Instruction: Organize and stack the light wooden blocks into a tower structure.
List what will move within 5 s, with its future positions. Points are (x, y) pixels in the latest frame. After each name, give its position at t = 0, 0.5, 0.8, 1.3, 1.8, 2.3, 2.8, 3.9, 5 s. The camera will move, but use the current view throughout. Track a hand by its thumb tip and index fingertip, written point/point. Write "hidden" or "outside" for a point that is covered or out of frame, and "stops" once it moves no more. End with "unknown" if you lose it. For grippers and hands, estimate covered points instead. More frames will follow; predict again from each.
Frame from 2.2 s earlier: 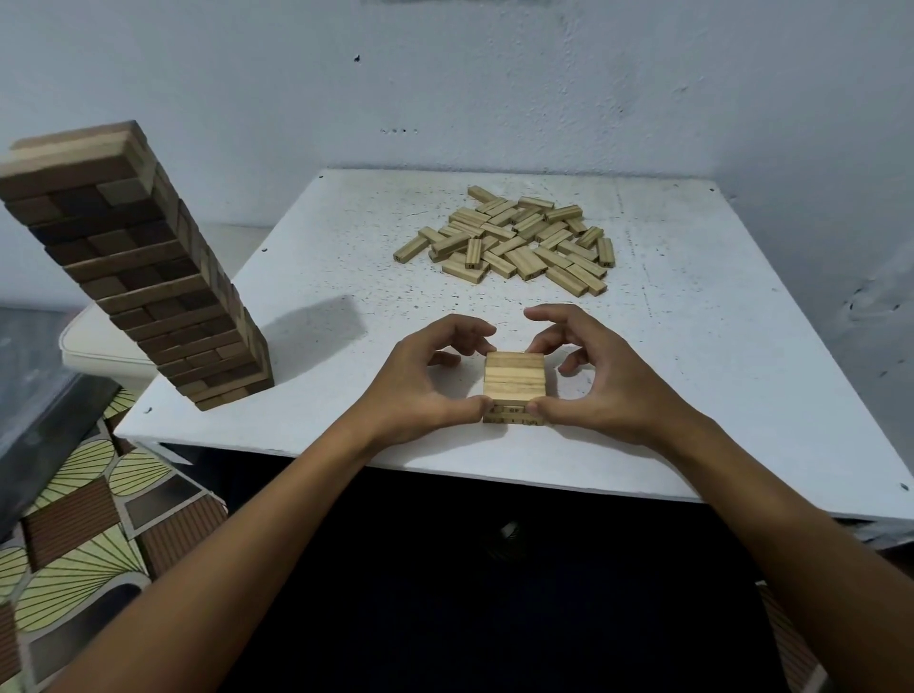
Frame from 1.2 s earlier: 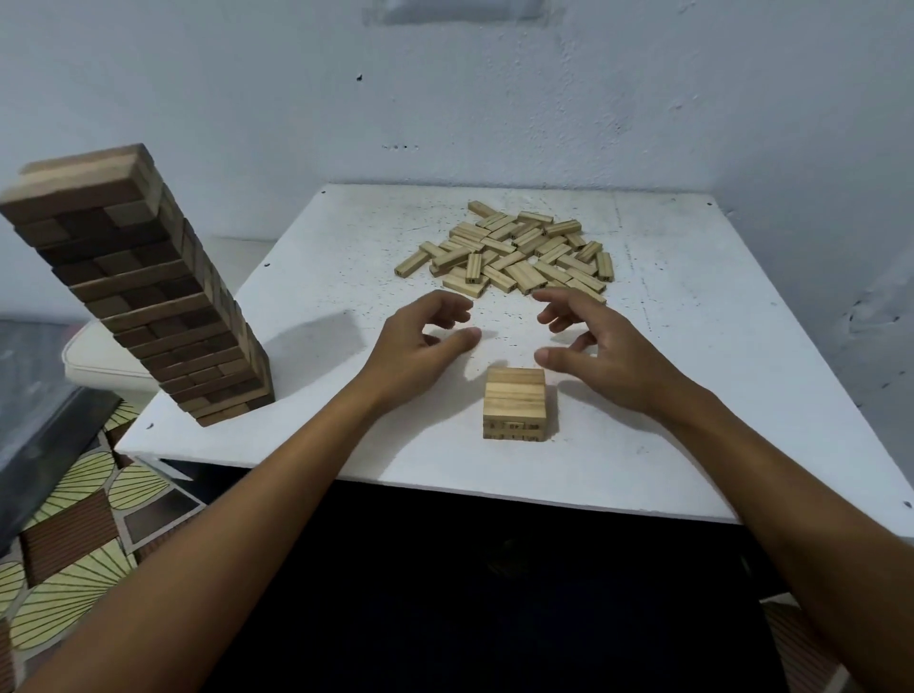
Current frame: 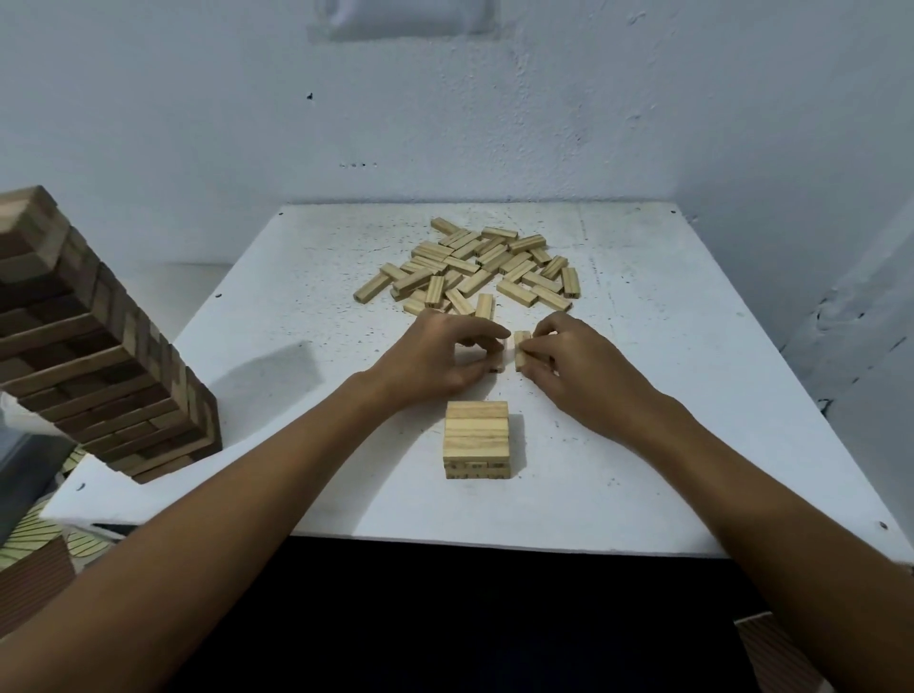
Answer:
row of three light wooden blocks: (510, 351) (507, 354) (509, 352) (510, 354) (491, 353) (475, 414) (477, 419) stops
left hand: (490, 357)/(505, 329) (504, 374)/(505, 320) (509, 373)/(505, 291) (507, 379)/(506, 301) (488, 384)/(481, 296) (473, 447)/(465, 352) (473, 450)/(468, 359) (459, 372)/(448, 349) (440, 374)/(440, 372)
right hand: (522, 354)/(519, 350) (525, 368)/(514, 324) (517, 373)/(512, 311) (515, 374)/(507, 312) (499, 382)/(484, 315) (486, 447)/(466, 368) (489, 451)/(468, 372) (502, 391)/(491, 348) (481, 361)/(459, 346)

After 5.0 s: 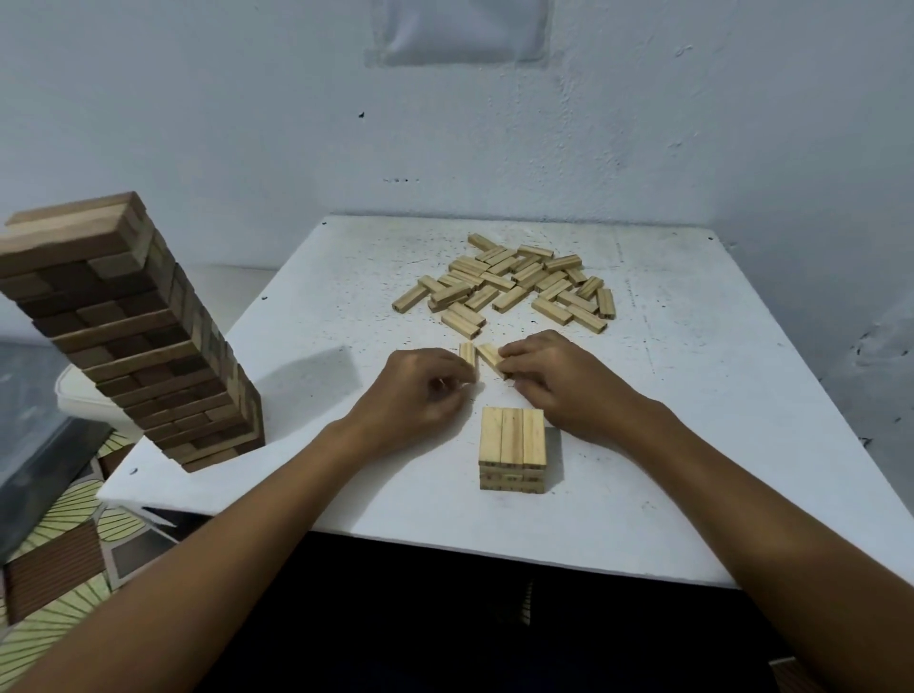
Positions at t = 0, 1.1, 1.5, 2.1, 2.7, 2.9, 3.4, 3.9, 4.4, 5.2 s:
row of three light wooden blocks: (483, 359) (510, 363) (510, 364) (511, 366) (509, 364) (510, 355) (507, 385) (513, 429) stops
left hand: (476, 386)/(475, 384) (501, 383)/(516, 317) (482, 314)/(488, 283) (505, 340)/(487, 288) (499, 385)/(492, 322) (503, 378)/(490, 314) (486, 412)/(481, 339) (488, 457)/(486, 384) (487, 457)/(493, 392) (449, 382)/(478, 365)
right hand: (515, 376)/(494, 360) (537, 365)/(513, 362) (575, 290)/(554, 283) (522, 342)/(548, 278) (522, 385)/(529, 295) (522, 379)/(529, 289) (522, 414)/(532, 312) (532, 457)/(537, 355) (528, 460)/(533, 359) (581, 386)/(524, 364)

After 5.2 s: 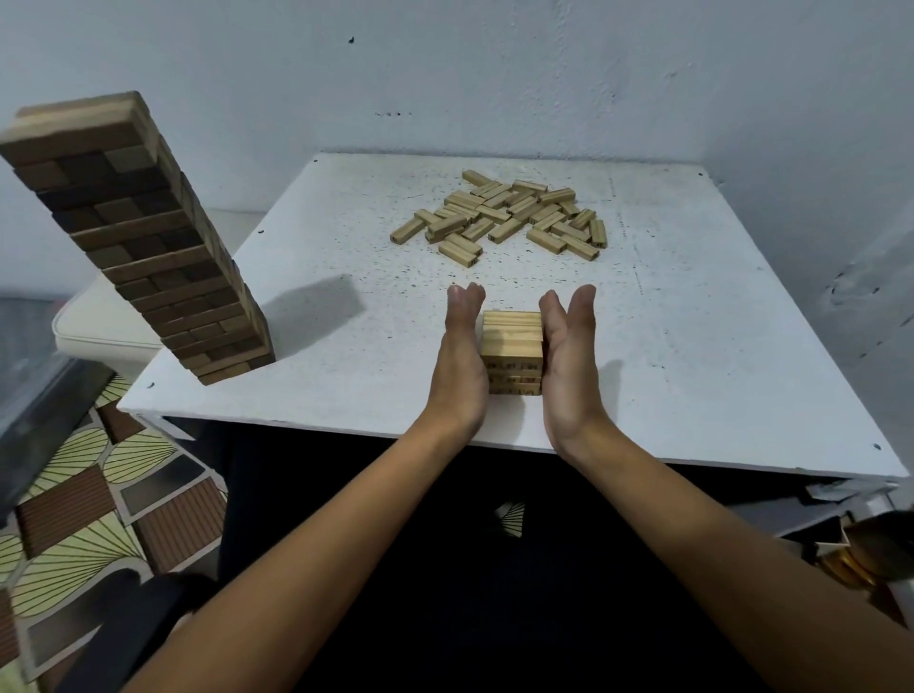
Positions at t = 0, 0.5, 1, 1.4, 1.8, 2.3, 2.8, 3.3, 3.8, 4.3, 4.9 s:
left hand: (453, 289)/(478, 282) (460, 292)/(488, 289) (459, 289)/(501, 292) (440, 280)/(475, 284) (460, 293)/(482, 292) (474, 303)/(514, 295) (442, 257)/(458, 252) (495, 270)/(482, 240) (472, 287)/(473, 292) (467, 299)/(468, 268) (471, 306)/(462, 228)
right hand: (576, 286)/(522, 275) (565, 294)/(511, 313) (555, 297)/(506, 330) (571, 285)/(544, 288) (563, 294)/(511, 299) (550, 301)/(508, 328) (577, 263)/(540, 261) (520, 248)/(511, 216) (498, 279)/(484, 270) (490, 296)/(478, 277) (482, 298)/(480, 231)

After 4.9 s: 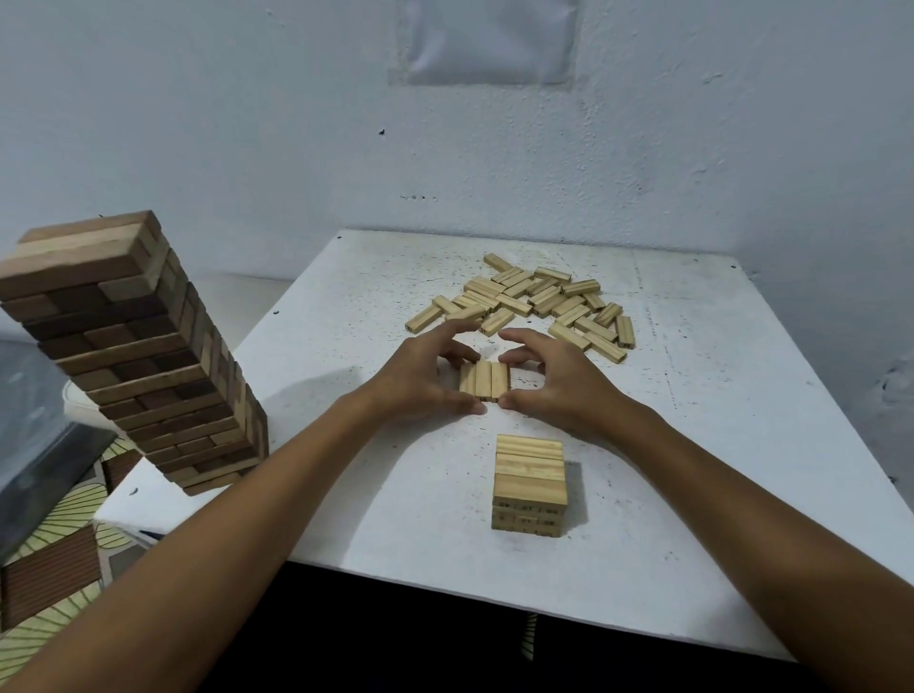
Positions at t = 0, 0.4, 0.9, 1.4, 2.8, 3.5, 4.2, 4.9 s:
row of three light wooden blocks: (484, 380) (485, 382) (488, 373) (512, 387) (530, 462) stops
left hand: (485, 411)/(480, 324) (485, 407)/(480, 328) (486, 398)/(479, 326) (511, 414)/(501, 320) (536, 497)/(523, 391) (534, 500)/(526, 400) (526, 420)/(517, 390) (516, 361)/(510, 340)
right hand: (498, 403)/(498, 330) (499, 406)/(498, 330) (505, 398)/(503, 321) (531, 417)/(528, 319) (551, 494)/(543, 387) (553, 498)/(545, 388) (566, 446)/(565, 374) (559, 367)/(556, 338)

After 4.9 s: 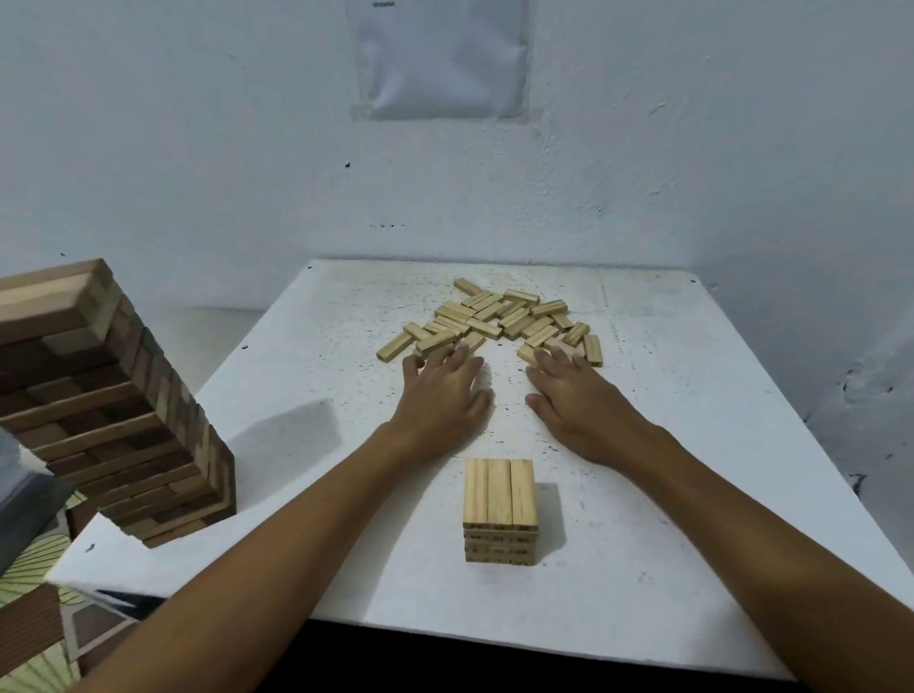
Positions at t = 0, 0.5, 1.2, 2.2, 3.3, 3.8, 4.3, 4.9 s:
row of three light wooden blocks: hidden (493, 391) (499, 392) (495, 391) (494, 393) (495, 393) (495, 390) (498, 445)
left hand: (486, 386)/(481, 364) (482, 417)/(487, 404) (520, 418)/(496, 388) (461, 326)/(469, 316) (484, 413)/(478, 354) (487, 411)/(478, 359) (481, 408)/(473, 354) (480, 478)/(465, 398)
right hand: (530, 389)/(526, 360) (514, 387)/(488, 358) (541, 392)/(508, 390) (547, 327)/(531, 314) (502, 416)/(512, 328) (507, 413)/(515, 327) (509, 409)/(514, 330) (520, 482)/(520, 369)

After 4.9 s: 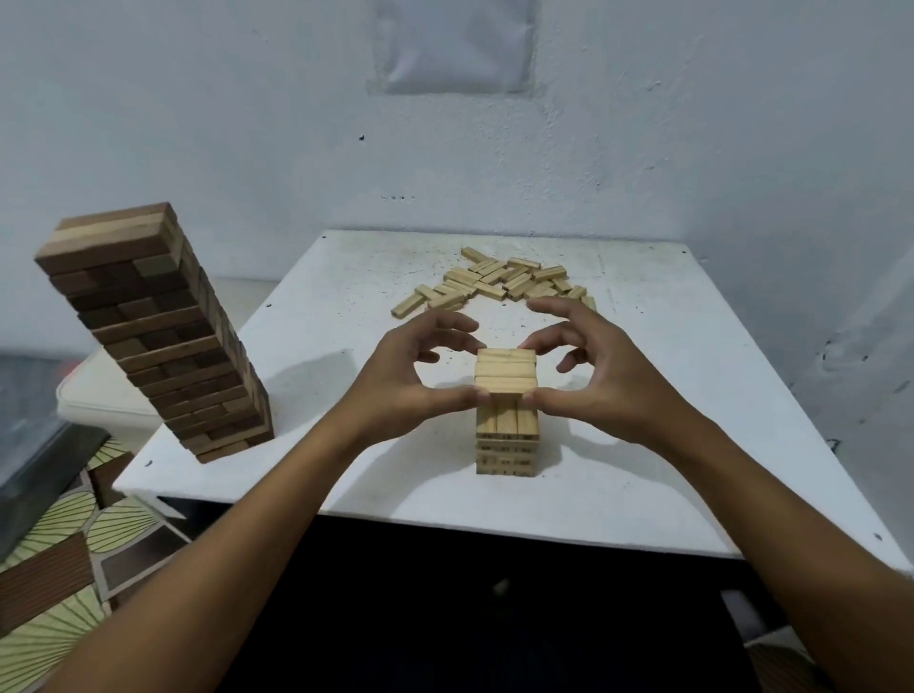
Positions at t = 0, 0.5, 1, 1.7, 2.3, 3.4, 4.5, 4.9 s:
row of three light wooden blocks: (506, 370) (506, 402) stops
left hand: (492, 392)/(478, 331) (488, 425)/(479, 363) (490, 415)/(483, 354) (458, 377)/(483, 363) (461, 375)/(478, 362) (449, 318)/(451, 306) (467, 351)/(463, 349) (499, 370)/(483, 352)
right hand: (525, 399)/(526, 306) (528, 430)/(526, 337) (524, 409)/(530, 335) (548, 381)/(471, 408) (544, 389)/(496, 415) (539, 314)/(543, 283) (504, 368)/(492, 362) (497, 363)/(480, 333)

